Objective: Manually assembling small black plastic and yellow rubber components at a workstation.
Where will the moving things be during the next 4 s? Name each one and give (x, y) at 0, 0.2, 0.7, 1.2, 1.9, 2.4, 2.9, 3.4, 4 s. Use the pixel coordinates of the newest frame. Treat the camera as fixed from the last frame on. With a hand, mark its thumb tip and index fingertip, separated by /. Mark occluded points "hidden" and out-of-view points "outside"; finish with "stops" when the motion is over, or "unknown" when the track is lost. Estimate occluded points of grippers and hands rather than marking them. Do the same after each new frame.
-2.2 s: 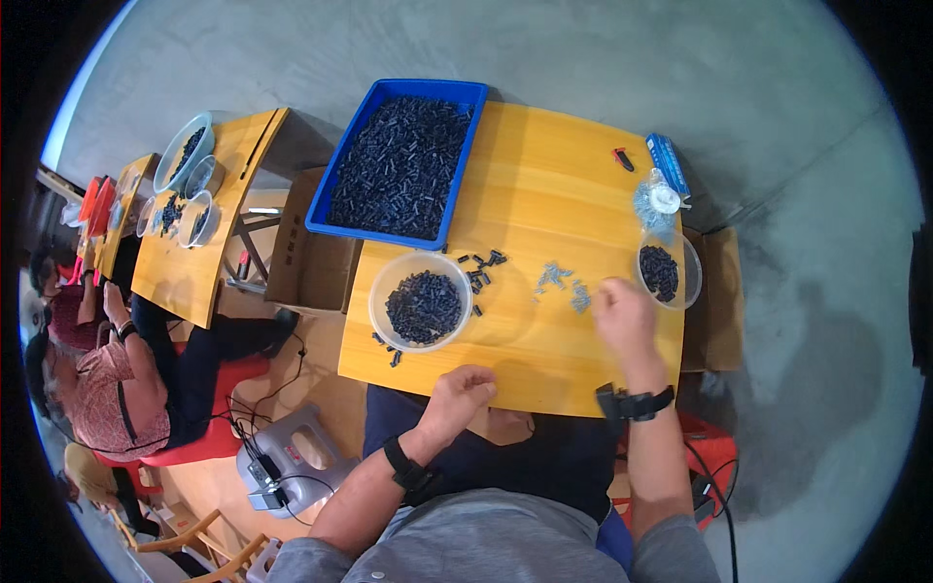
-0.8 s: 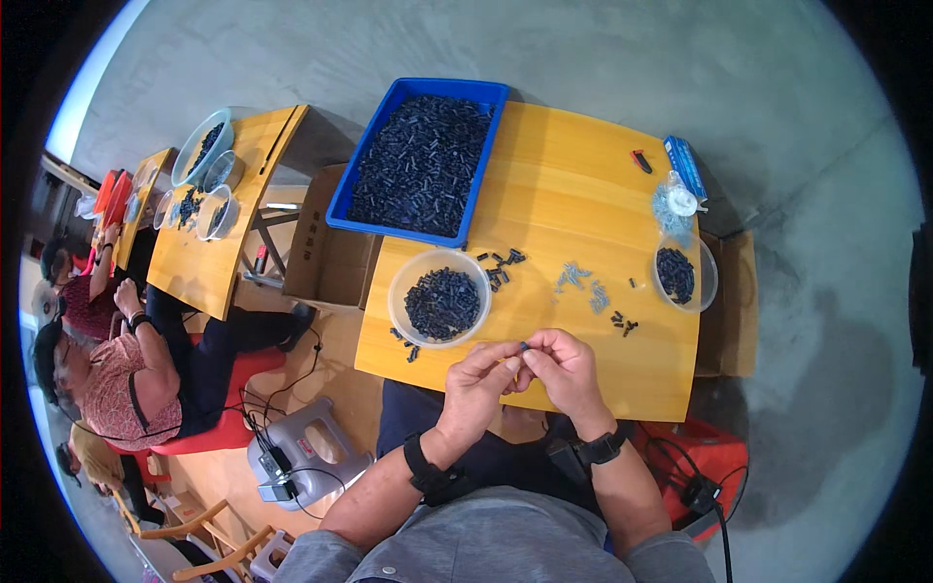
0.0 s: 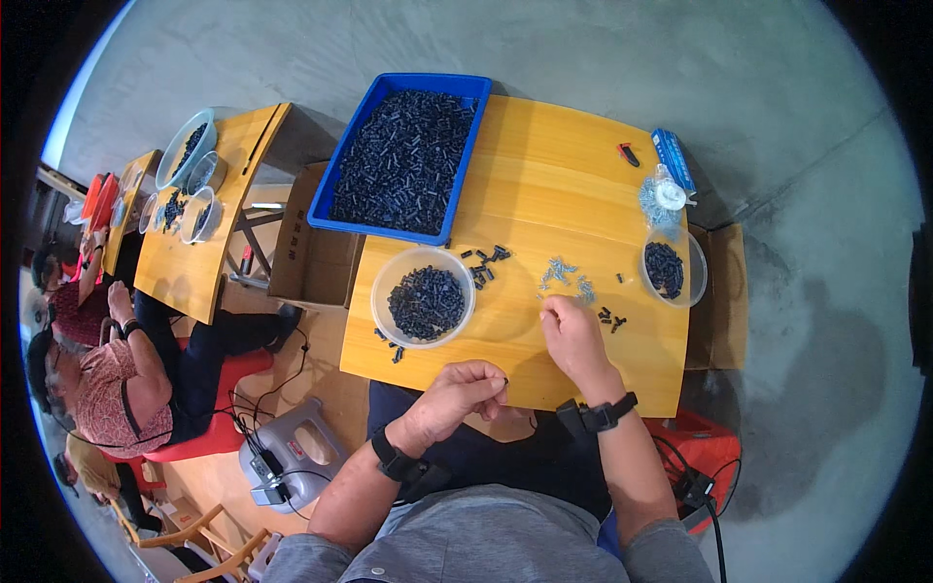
tiny metal spring: hidden hidden (534, 320) (517, 373) (515, 377) (513, 380) (518, 379) (525, 385) hidden
left hand: (501, 383)/(506, 387) (498, 376)/(504, 381) (493, 374)/(505, 369) (502, 377)/(513, 374) (510, 393)/(518, 390) (508, 384)/(516, 385) (513, 386)/(522, 387) (517, 394)/(529, 392) (517, 390)/(527, 393)
right hand: (544, 314)/(547, 312) (538, 303)/(542, 299) (542, 319)/(540, 322) (530, 372)/(524, 372) (530, 386)/(523, 387) (525, 378)/(522, 376) (527, 382)/(526, 374) (535, 390)/(535, 385) (532, 392)/(529, 383)

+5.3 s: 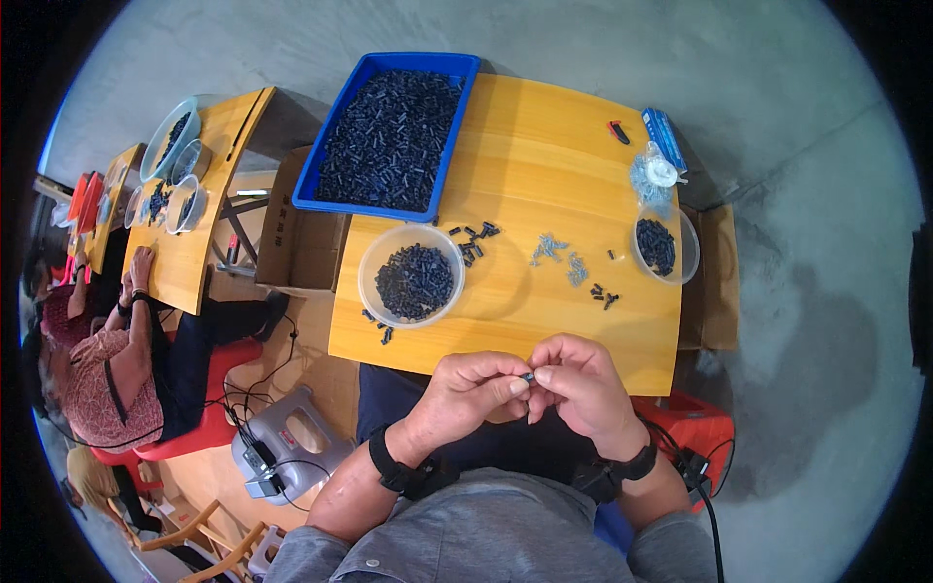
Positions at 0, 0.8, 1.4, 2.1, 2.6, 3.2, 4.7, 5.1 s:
small black plastic housing: (526, 377) (513, 378) (504, 378) (508, 380) (506, 374) (502, 388) (513, 373) (525, 402)
small black plastic plunger: (606, 305) (606, 305) (606, 305) (611, 300) hidden hidden hidden (603, 444)
left hand: (520, 383)/(531, 379) (521, 381)/(533, 379) (501, 385)/(509, 383) (505, 386)/(509, 384) (506, 382)/(514, 381) (498, 395)/(505, 392) (506, 384)/(511, 388) (520, 415)/(532, 404)
right hand: (542, 370)/(534, 364) (527, 371)/(527, 366) (589, 346)/(590, 342) (604, 307)/(613, 310) (605, 314)/(612, 317) (608, 316)/(612, 318) (626, 430)/(619, 431) (600, 409)/(592, 392)

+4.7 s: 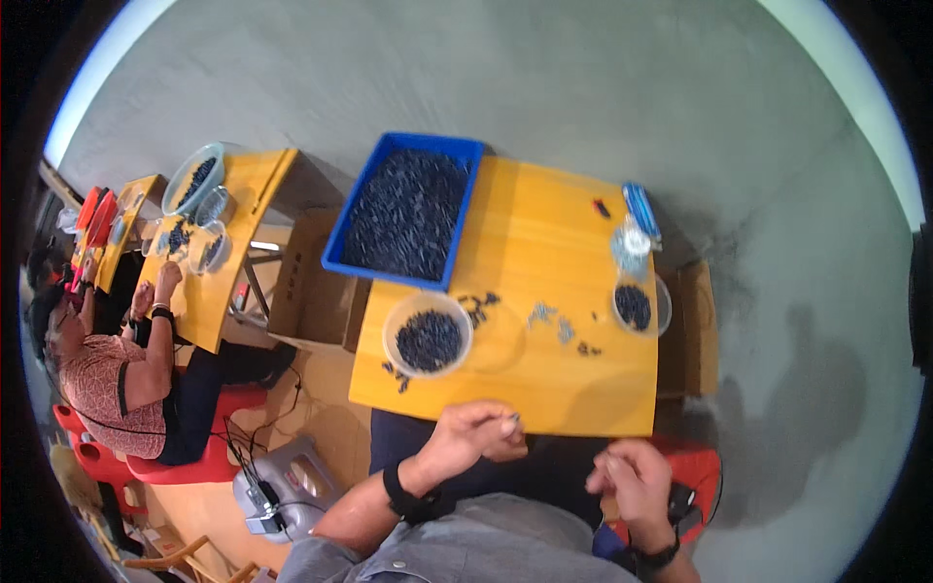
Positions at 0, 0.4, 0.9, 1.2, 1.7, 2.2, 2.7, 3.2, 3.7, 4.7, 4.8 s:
small black plastic housing: (515, 417) (526, 436) (540, 454) (535, 454) (531, 456) (530, 450) (526, 441) (523, 429) stops
small black plastic plunger: hidden (583, 435) (562, 456) (549, 460) (539, 461) (538, 452) (535, 440) (531, 426) stops
left hand: (509, 425)/(513, 429) (522, 446)/(531, 438) (534, 462)/(542, 456) (530, 462)/(538, 456) (526, 463)/(534, 457) (526, 456)/(533, 453) (522, 449)/(529, 444) (521, 436)/(527, 433) stops
right hand: (610, 459)/(604, 460) (585, 436)/(578, 424) (566, 453)/(559, 439) (555, 454)/(554, 442) (546, 452)/(543, 445) (547, 447)/(544, 441) (542, 440)/(541, 433) (540, 425)/(536, 420) (539, 418)/(532, 417) (537, 416)/(528, 423) (532, 416)/(525, 423)

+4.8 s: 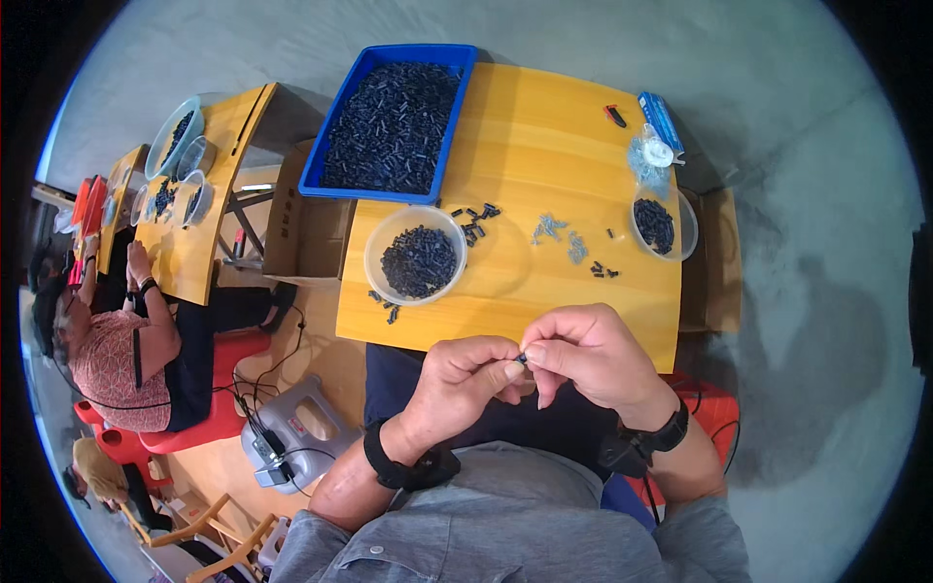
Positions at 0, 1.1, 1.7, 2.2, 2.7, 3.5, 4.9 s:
left hand: (519, 366)/(528, 367) (530, 363)/(535, 355) (529, 369)/(539, 359) (528, 366)/(541, 350) (511, 365)/(523, 358) (494, 335)/(496, 327) (486, 322)/(490, 311)
right hand: (534, 347)/(526, 355) (553, 316)/(541, 368) (540, 324)/(536, 390) (518, 331)/(532, 381) (506, 334)/(486, 370) (655, 212)/(666, 230) (510, 270)/(506, 268)

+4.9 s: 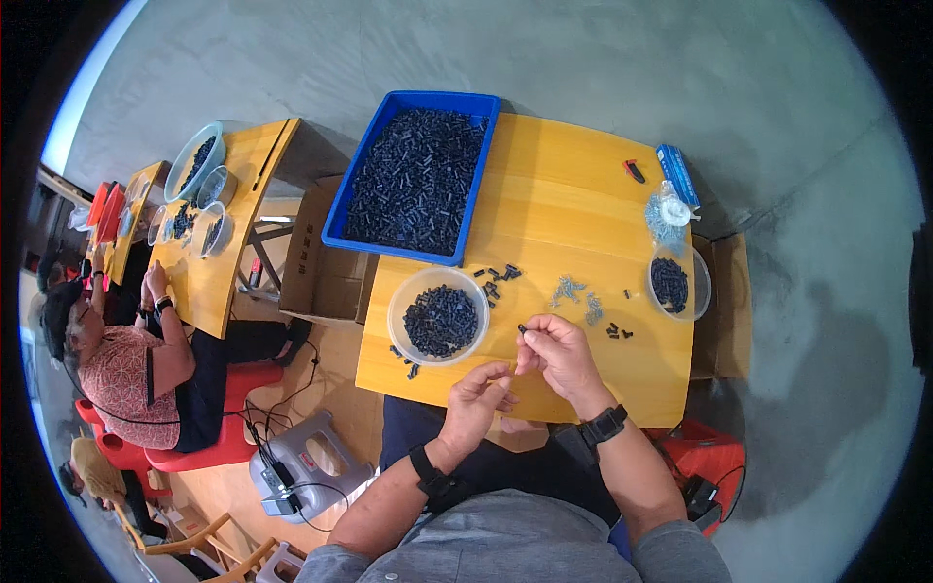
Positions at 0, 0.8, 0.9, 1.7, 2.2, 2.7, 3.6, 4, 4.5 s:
small black plastic housing: (522, 329) (519, 378) (520, 380) (506, 386) (503, 383) (504, 380) (499, 376) (505, 381) (511, 391)
left hand: (505, 380)/(508, 370) (513, 390)/(519, 365) (515, 390)/(521, 367) (503, 393)/(510, 390) (503, 386)/(505, 382) (503, 387)/(505, 382) (497, 385)/(501, 379) (501, 390)/(509, 382) (506, 399)/(515, 389)
right hand: (530, 333)/(526, 331) (533, 376)/(520, 375) (535, 377)/(521, 374) (558, 310)/(561, 303) (558, 310)/(560, 310) (560, 324)/(563, 317) (557, 327)/(563, 321) (566, 329)/(566, 323) (555, 335)/(552, 333)

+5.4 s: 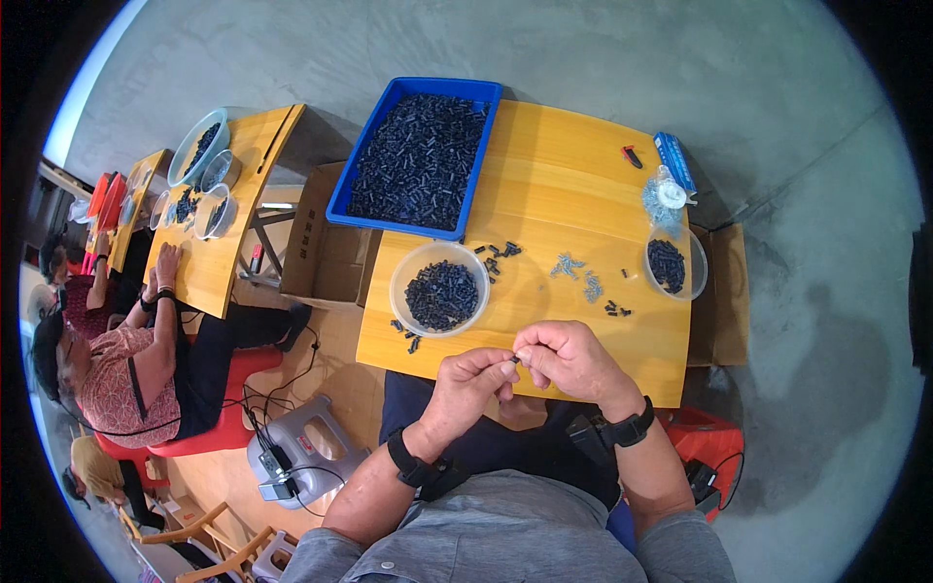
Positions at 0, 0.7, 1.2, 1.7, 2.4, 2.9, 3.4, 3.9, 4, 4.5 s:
small black plastic plunger: hidden hidden (627, 311) (627, 311) (627, 311) (627, 311) (618, 305) (610, 299) stops
right hand: (525, 351)/(522, 359) (531, 365)/(527, 368) (537, 369)/(533, 370) (536, 370)/(531, 369) (569, 340)/(567, 341) (586, 340)/(587, 345) (626, 307)/(627, 309) (615, 308)/(619, 306) (614, 307)/(617, 302) (612, 305)/(612, 296)

